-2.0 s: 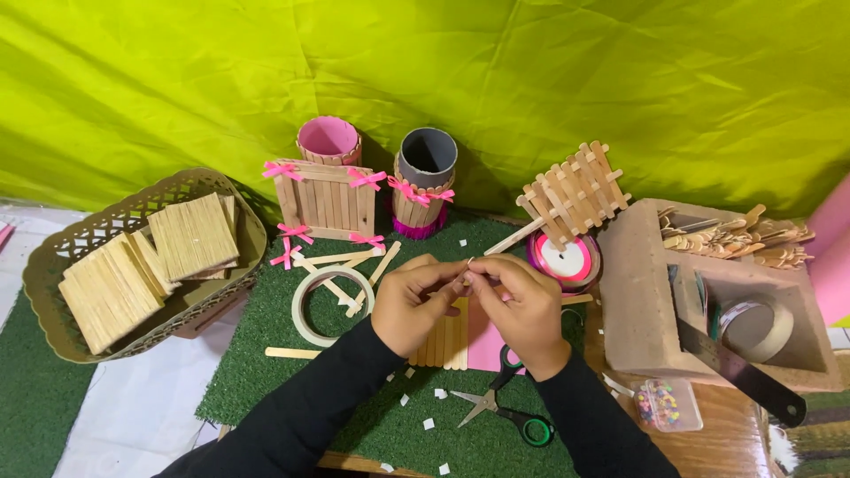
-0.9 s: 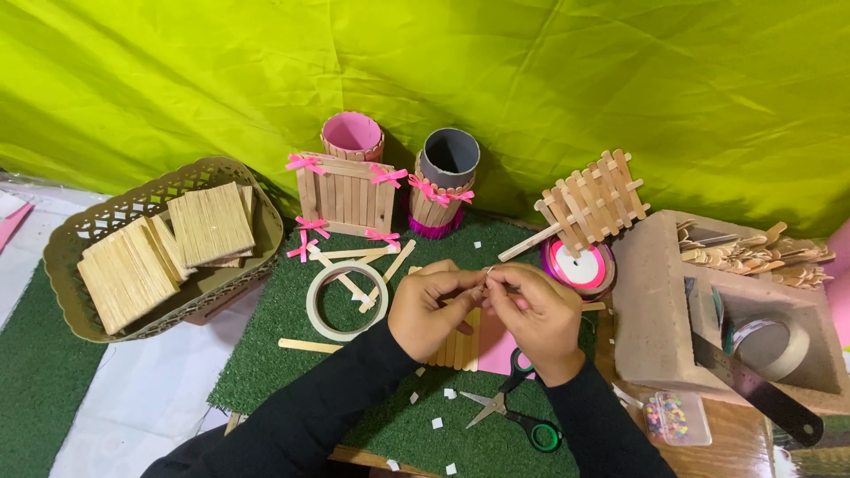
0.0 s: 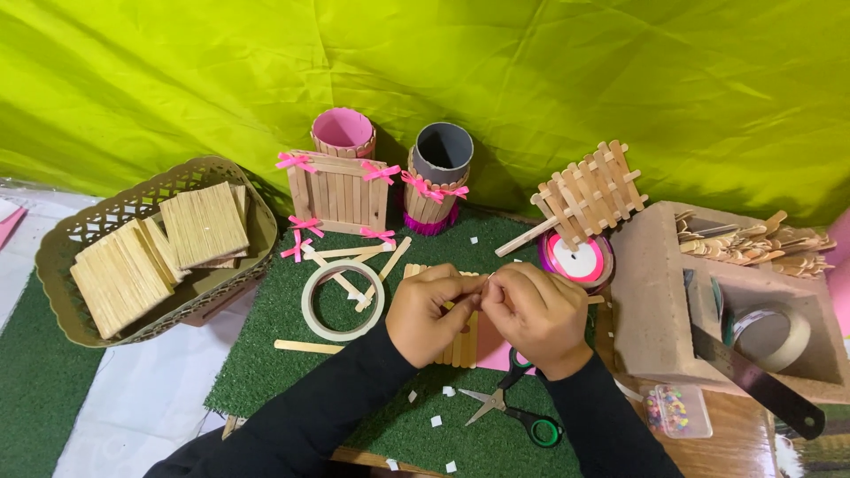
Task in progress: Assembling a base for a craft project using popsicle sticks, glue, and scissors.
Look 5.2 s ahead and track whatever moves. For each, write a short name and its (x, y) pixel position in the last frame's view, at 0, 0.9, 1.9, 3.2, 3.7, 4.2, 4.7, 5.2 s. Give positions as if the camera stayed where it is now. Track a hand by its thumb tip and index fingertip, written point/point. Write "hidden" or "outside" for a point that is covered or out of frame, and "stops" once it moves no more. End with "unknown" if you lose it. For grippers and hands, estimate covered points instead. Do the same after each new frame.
wooden popsicle stick: (483, 284) (483, 283) (489, 296) (488, 291) (489, 290) (486, 285) (484, 282) (405, 249)
left hand: (473, 299)/(485, 282) (476, 300)/(484, 280) (483, 309)/(492, 287) (496, 315)/(491, 280) (494, 315)/(492, 283) (495, 311)/(488, 274) (490, 306)/(487, 274) (406, 227)/(400, 215)
right hand: (503, 269)/(495, 281) (489, 277)/(486, 286) (502, 286)/(503, 294) (498, 286)/(501, 286) (498, 287)/(499, 288) (494, 284)/(497, 284) (495, 281)/(492, 288) (469, 257)/(470, 253)

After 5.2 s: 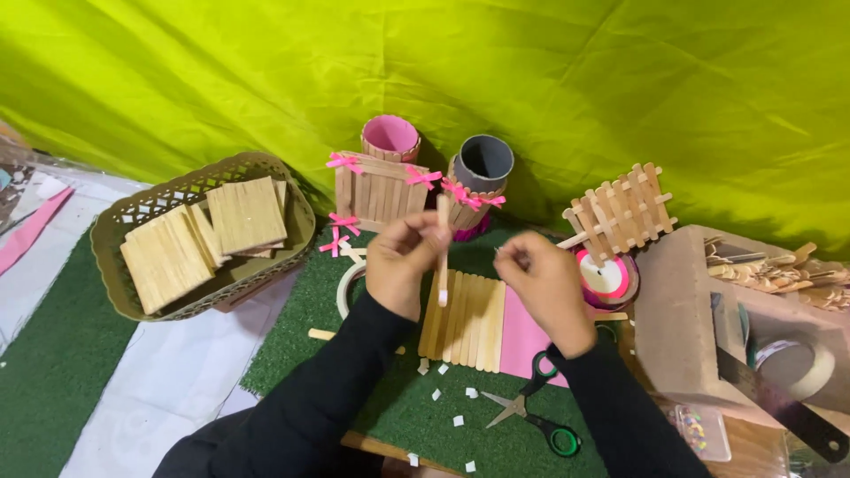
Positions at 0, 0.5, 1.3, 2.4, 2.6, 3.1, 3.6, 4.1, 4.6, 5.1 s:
wooden popsicle stick: (442, 250) (440, 238) (437, 230) (456, 254) (456, 256) (464, 264) (465, 264) (452, 248) (487, 271) (505, 274)
left hand: (446, 229)/(441, 217) (435, 217)/(428, 213) (442, 222)/(432, 219) (461, 246)/(454, 241) (459, 244)/(452, 239) (469, 260)/(462, 250) (471, 255)/(467, 247) (454, 237)/(449, 232) (499, 276)/(505, 252) (496, 282)/(509, 255)
right hand: (501, 264)/(502, 260) (459, 298)/(462, 281) (472, 277)/(468, 269) (456, 307)/(471, 313) (469, 306)/(473, 299) (469, 299)/(466, 309) (471, 296)/(467, 311) (470, 302)/(475, 295) (510, 271)/(501, 264) (510, 266)/(514, 268)

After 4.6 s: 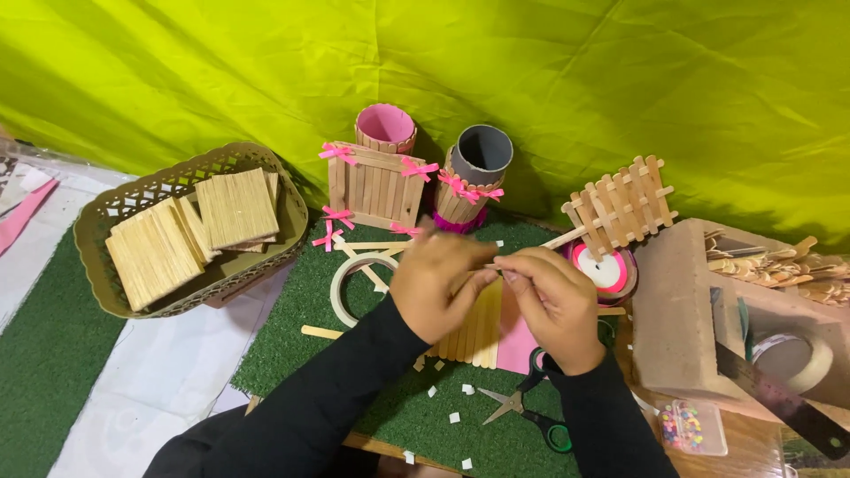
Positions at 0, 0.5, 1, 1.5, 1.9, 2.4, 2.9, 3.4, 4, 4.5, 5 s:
wooden popsicle stick: (483, 267) (503, 270) (497, 271) (497, 271) (497, 272) (503, 272) (504, 272) (470, 247) (413, 219) (534, 298) (507, 319)
left hand: (495, 272)/(502, 248) (493, 278)/(506, 251) (492, 284)/(504, 259) (487, 279)/(499, 256) (491, 284)/(504, 259) (496, 285)/(509, 259) (495, 287)/(509, 265) (474, 248)/(481, 241) (398, 191)/(402, 188) (498, 289)/(496, 263) (479, 347)/(487, 313)
right hand: (507, 267)/(498, 260) (507, 262)/(512, 264) (506, 265)/(506, 267) (504, 265)/(510, 266) (505, 266)/(508, 266) (512, 262)/(518, 267) (520, 260)/(512, 272) (526, 255)/(515, 270) (442, 221)/(430, 210) (541, 299)/(538, 289) (515, 320)/(515, 302)

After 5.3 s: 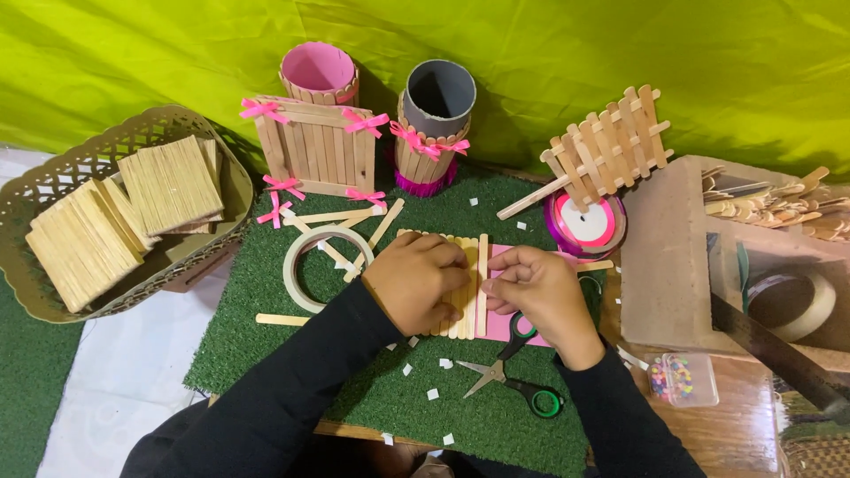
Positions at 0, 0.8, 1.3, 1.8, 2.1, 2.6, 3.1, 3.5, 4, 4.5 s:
wooden popsicle stick: (333, 215) (333, 215) (333, 215) (333, 215) (333, 215) (333, 215) hidden hidden hidden (480, 224)
left hand: (455, 319)/(459, 283) (455, 318)/(456, 286) (455, 318)/(455, 288) (454, 319)/(458, 287) (453, 318)/(458, 282) (449, 313)/(457, 277) (412, 229)/(419, 207) (363, 197)/(367, 186) (367, 207)/(365, 186) (481, 242)/(485, 221)
right hand: (491, 287)/(491, 267) (492, 288)/(490, 271) (490, 290)/(490, 275) (489, 293)/(486, 280) (488, 292)/(487, 280) (487, 331)/(477, 305) (517, 308)/(498, 297) (513, 300)/(501, 293) (510, 262)/(497, 264) (498, 229)/(505, 223)

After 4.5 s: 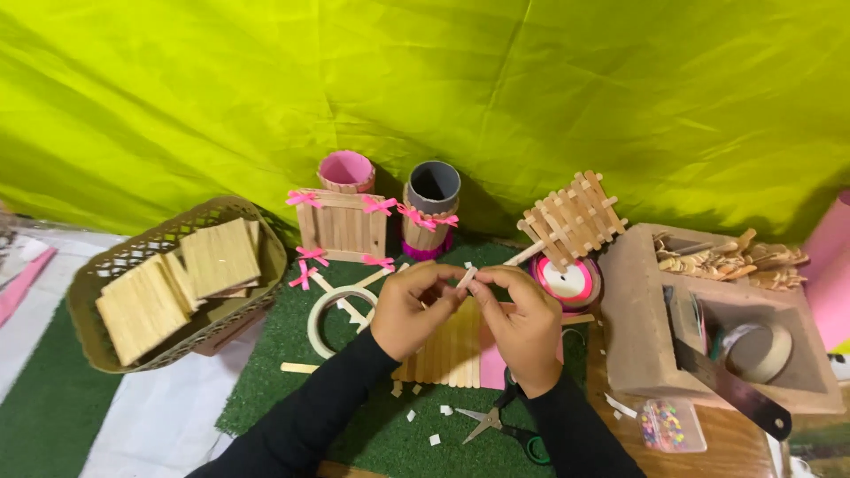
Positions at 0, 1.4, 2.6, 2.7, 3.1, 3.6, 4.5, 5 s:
wooden popsicle stick: (464, 281) (464, 302) (472, 317) (472, 317) (418, 282) (378, 249) (401, 253) (402, 257)
left hand: (463, 295)/(466, 278) (458, 314)/(460, 312) (469, 332)/(469, 320) (471, 333)/(473, 321) (413, 259)/(412, 255) (362, 228)/(361, 227) (401, 258)/(397, 260) (400, 258)/(397, 259)
right hand: (472, 280)/(476, 275) (469, 293)/(469, 295) (475, 302)/(476, 312) (475, 302)/(476, 312) (492, 280)/(483, 297) (392, 292)/(388, 288) (407, 300)/(404, 298) (411, 298)/(408, 297)

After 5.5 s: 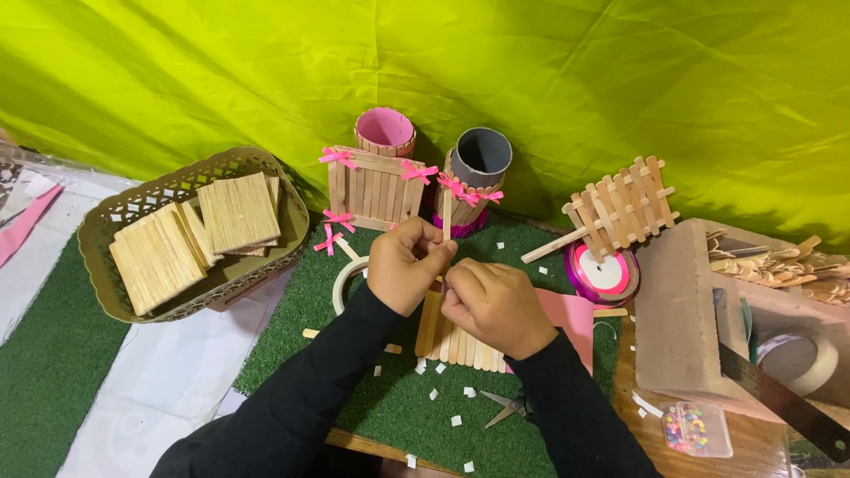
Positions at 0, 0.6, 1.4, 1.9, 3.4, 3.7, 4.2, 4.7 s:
wooden popsicle stick: (446, 239) (446, 240) (467, 242) (536, 308) (511, 330) stops
left hand: (448, 244)/(441, 244) (449, 237)/(446, 236) (459, 241)/(447, 237) (506, 330)/(504, 309) (486, 361)/(485, 330) (485, 359)/(485, 330) (484, 363)/(482, 331) (477, 359)/(481, 329)
right hand: (454, 279)/(458, 290) (455, 279)/(454, 286) (476, 242)/(464, 230) (544, 313)/(539, 303) (520, 330)/(518, 315) (519, 328)/(517, 316) (516, 331)/(513, 324) (524, 358)/(518, 341)

